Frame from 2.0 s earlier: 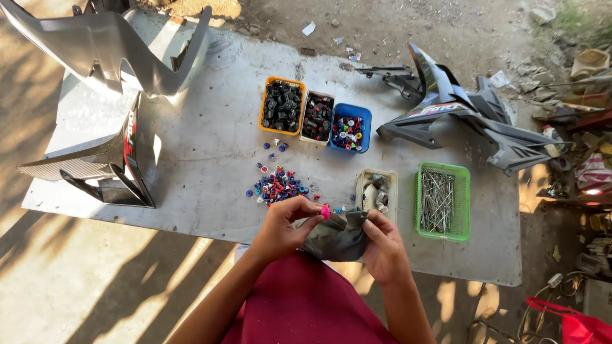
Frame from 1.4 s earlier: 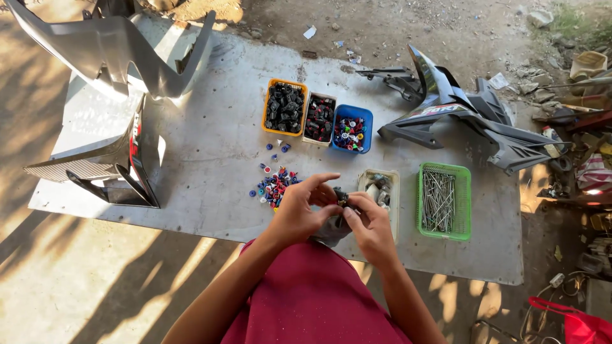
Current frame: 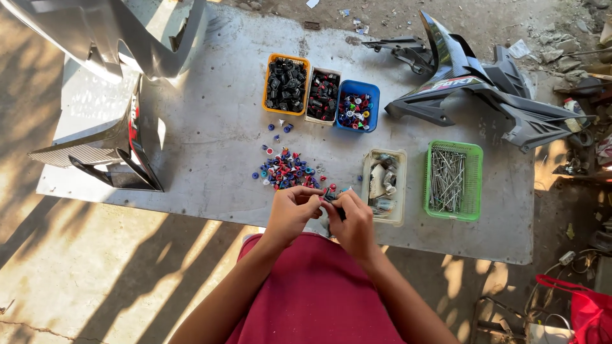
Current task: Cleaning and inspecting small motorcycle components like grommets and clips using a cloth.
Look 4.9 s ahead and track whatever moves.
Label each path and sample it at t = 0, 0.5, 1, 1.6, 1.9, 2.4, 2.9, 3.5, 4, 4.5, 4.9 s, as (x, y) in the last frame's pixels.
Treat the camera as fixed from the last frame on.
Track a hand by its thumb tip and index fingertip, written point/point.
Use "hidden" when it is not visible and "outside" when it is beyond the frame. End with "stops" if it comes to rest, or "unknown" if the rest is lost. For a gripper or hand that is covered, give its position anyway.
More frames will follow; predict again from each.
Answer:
gray-green cloth: (332, 206) (336, 199) (335, 187) (341, 196) (347, 195) (347, 194) (342, 194) (339, 207) (340, 202) (356, 201) (347, 197)
teal cone-shaped fastener: hidden (336, 182) (336, 182) (336, 182) (336, 182) (336, 182) (332, 177) (348, 191) (333, 173) (361, 181) (347, 159)
left hand: (319, 199)/(324, 193) (332, 181)/(334, 170) (343, 110)/(335, 111) (334, 193)/(334, 188) (329, 193)/(329, 183) (324, 185)/(323, 185) (334, 178)/(332, 177) (344, 191)/(345, 191) (335, 174)/(331, 173) (351, 186)/(362, 174) (344, 183)/(350, 172)
right hand: (322, 200)/(332, 207) (336, 187)/(334, 187) (357, 181)/(359, 178) (353, 196)/(362, 189) (371, 198)/(369, 197) (363, 198)/(365, 192) (357, 196)/(361, 191) (350, 204)/(346, 196) (361, 188)/(358, 185) (374, 182)/(364, 182) (363, 179)/(356, 178)

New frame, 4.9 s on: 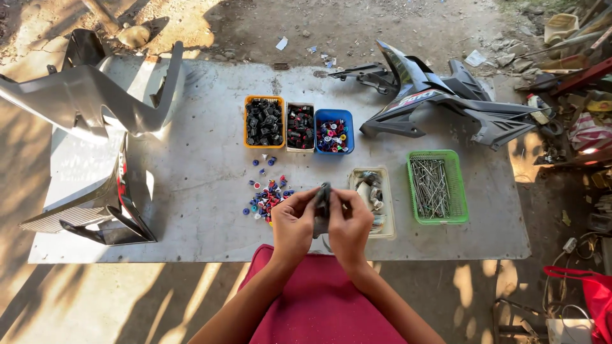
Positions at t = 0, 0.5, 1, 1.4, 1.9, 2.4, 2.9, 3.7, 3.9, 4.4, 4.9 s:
gray-green cloth: (322, 210) (316, 198) (315, 209) (322, 209) (321, 202) (303, 182) (312, 185) (327, 191) (322, 190) (323, 179) (320, 217)
teal cone-shaped fastener: (321, 172) (316, 158) (313, 150) hidden hidden hidden hidden hidden hidden hidden hidden
purple-blue cone-shaped fastener: (324, 213) (324, 213) (324, 213) (319, 198) (315, 199) (302, 212) (309, 178) (336, 159) (314, 148) (321, 172) (319, 177)
left hand: (318, 199)/(322, 188) (314, 188)/(321, 181) (309, 158)/(308, 157) (320, 196)/(317, 191) (317, 198)/(316, 194) (298, 202)/(302, 206) (306, 176)/(312, 156) (336, 165)/(336, 162) (314, 155)/(315, 155) (325, 176)/(320, 178) (318, 178)/(313, 184)
right hand: (333, 192)/(327, 192) (321, 193)/(317, 191) (332, 201)/(329, 199) (338, 208)/(334, 208) (334, 202)/(335, 198) (310, 201)/(305, 195) (319, 170)/(313, 173) (336, 170)/(336, 167) (341, 175)/(338, 174) (328, 171)/(317, 184) (320, 186)/(315, 205)

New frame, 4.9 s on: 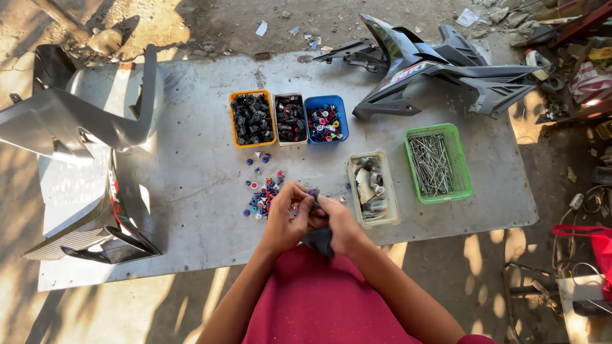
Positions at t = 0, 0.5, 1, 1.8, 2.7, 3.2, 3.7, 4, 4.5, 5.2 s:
gray-green cloth: (319, 234) (317, 186) (328, 202) (332, 192) (320, 219) (310, 187) (307, 193) (310, 193) (320, 190) (321, 202)
purple-blue cone-shaped fastener: (314, 194) (315, 145) (315, 122) hidden hidden hidden hidden hidden hidden hidden
dark blue cone-shaped fastener: (324, 196) (324, 196) (324, 196) (328, 179) (299, 198) hidden hidden hidden (298, 171) hidden
left hand: (312, 196)/(308, 202) (302, 197)/(301, 199) (320, 126)/(316, 129) (329, 185)/(332, 176) (303, 210)/(305, 199) (302, 178)/(296, 190) (288, 172)/(290, 192) (298, 180)/(296, 195) (297, 172)/(303, 188) (313, 180)/(310, 170)
right hand: (317, 201)/(313, 222) (307, 188)/(315, 202) (347, 197)/(342, 202) (341, 183)/(340, 181) (324, 202)/(311, 200) (320, 198)/(314, 185) (312, 201)/(302, 188) (318, 207)/(310, 195) (326, 176)/(318, 186) (311, 174)/(306, 189)

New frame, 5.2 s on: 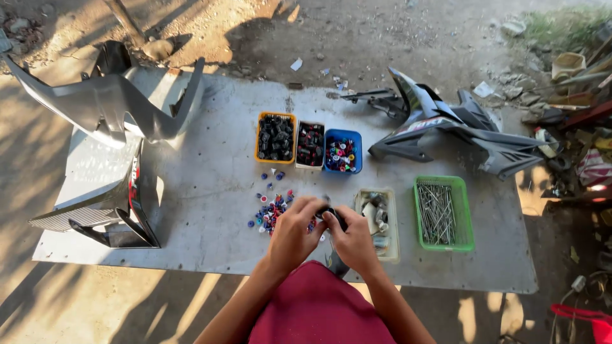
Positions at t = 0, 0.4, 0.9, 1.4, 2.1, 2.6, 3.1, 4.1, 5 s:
gray-green cloth: (332, 239) (334, 250) (330, 247) (339, 236) (331, 260) (333, 257) (327, 237) (328, 237) (329, 253)
dark blue cone-shaped fastener: hidden hidden (324, 222) (334, 218) (328, 164) (328, 164) hidden hidden hidden
red cone-shaped fastener: hidden hidden hidden hidden (312, 238) (314, 232) (320, 216) hidden (320, 220)
left hand: (328, 218)/(327, 208) (323, 240)/(331, 228) (333, 234)/(326, 226) (334, 239)/(333, 230) (327, 184)/(321, 176) (316, 245)/(316, 238) (319, 229)/(318, 224) (330, 221)/(336, 213) (321, 227)/(330, 217)
right hand: (327, 212)/(320, 225) (325, 226)/(329, 249) (339, 216)/(327, 228) (336, 224)/(335, 232) (345, 249)/(342, 251) (350, 252)/(345, 247) (333, 234)/(333, 230) (336, 225)/(331, 211) (322, 230)/(321, 227)

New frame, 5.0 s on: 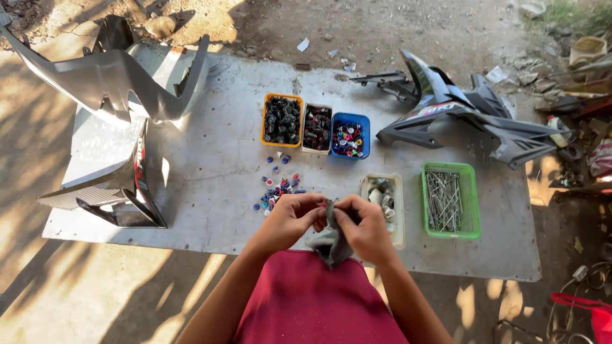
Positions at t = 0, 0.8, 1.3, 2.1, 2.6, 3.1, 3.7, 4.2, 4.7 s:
gray-green cloth: (331, 239) (331, 225) (344, 228) (337, 213) (332, 222) (341, 182) (338, 202) (356, 199) (356, 198)
red cone-shaped fastener: (322, 204) (335, 191) (335, 190) (331, 136) hidden hidden hidden hidden hidden
red cone-shaped fastener: (311, 212) (311, 212) (311, 212) (311, 212) (312, 214) (331, 204) hidden hidden hidden
left hand: (323, 211)/(334, 200) (337, 198)/(331, 203) (335, 199)/(335, 202) (329, 143)/(326, 140) (317, 206)/(320, 202) (330, 193)/(333, 189) (332, 182)/(337, 175) (345, 171)/(348, 173) (355, 189)/(361, 176)
right hand: (324, 214)/(323, 211) (339, 202)/(333, 219) (346, 196)/(346, 220) (347, 215)/(344, 217) (342, 224)/(338, 216) (341, 198)/(341, 193) (343, 184)/(335, 181) (354, 179)/(347, 177) (362, 184)/(363, 178)

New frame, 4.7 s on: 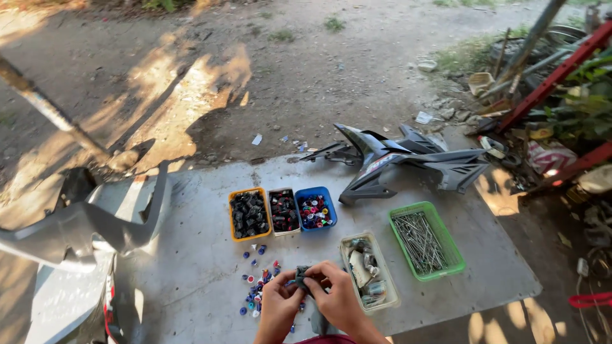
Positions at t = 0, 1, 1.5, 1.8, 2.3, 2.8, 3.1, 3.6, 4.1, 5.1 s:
gray-green cloth: (311, 296) (304, 317) (315, 306) (306, 305) (314, 310) (319, 314) (321, 323) (295, 303) (299, 312) (311, 338)
red cone-shaped fastener: (298, 281) (298, 281) (298, 281) (298, 281) (298, 281) (298, 281) (299, 293) hidden hidden (286, 321)
left hand: (308, 286)/(310, 270) (298, 313)/(298, 310) (305, 297)/(303, 302) (296, 309)/(293, 312) (302, 301)/(302, 281) (301, 232)/(297, 239) (301, 299)/(300, 294) (293, 331)/(292, 319) outside (292, 326)/(289, 323)
right hand: (310, 281)/(309, 275) (308, 307)/(302, 307) (313, 289)/(305, 287) (305, 303)/(307, 300) (303, 299)/(299, 292) (330, 318)/(328, 319) (333, 319)/(335, 314) (292, 320)/(290, 317) outside (321, 312)/(315, 312)

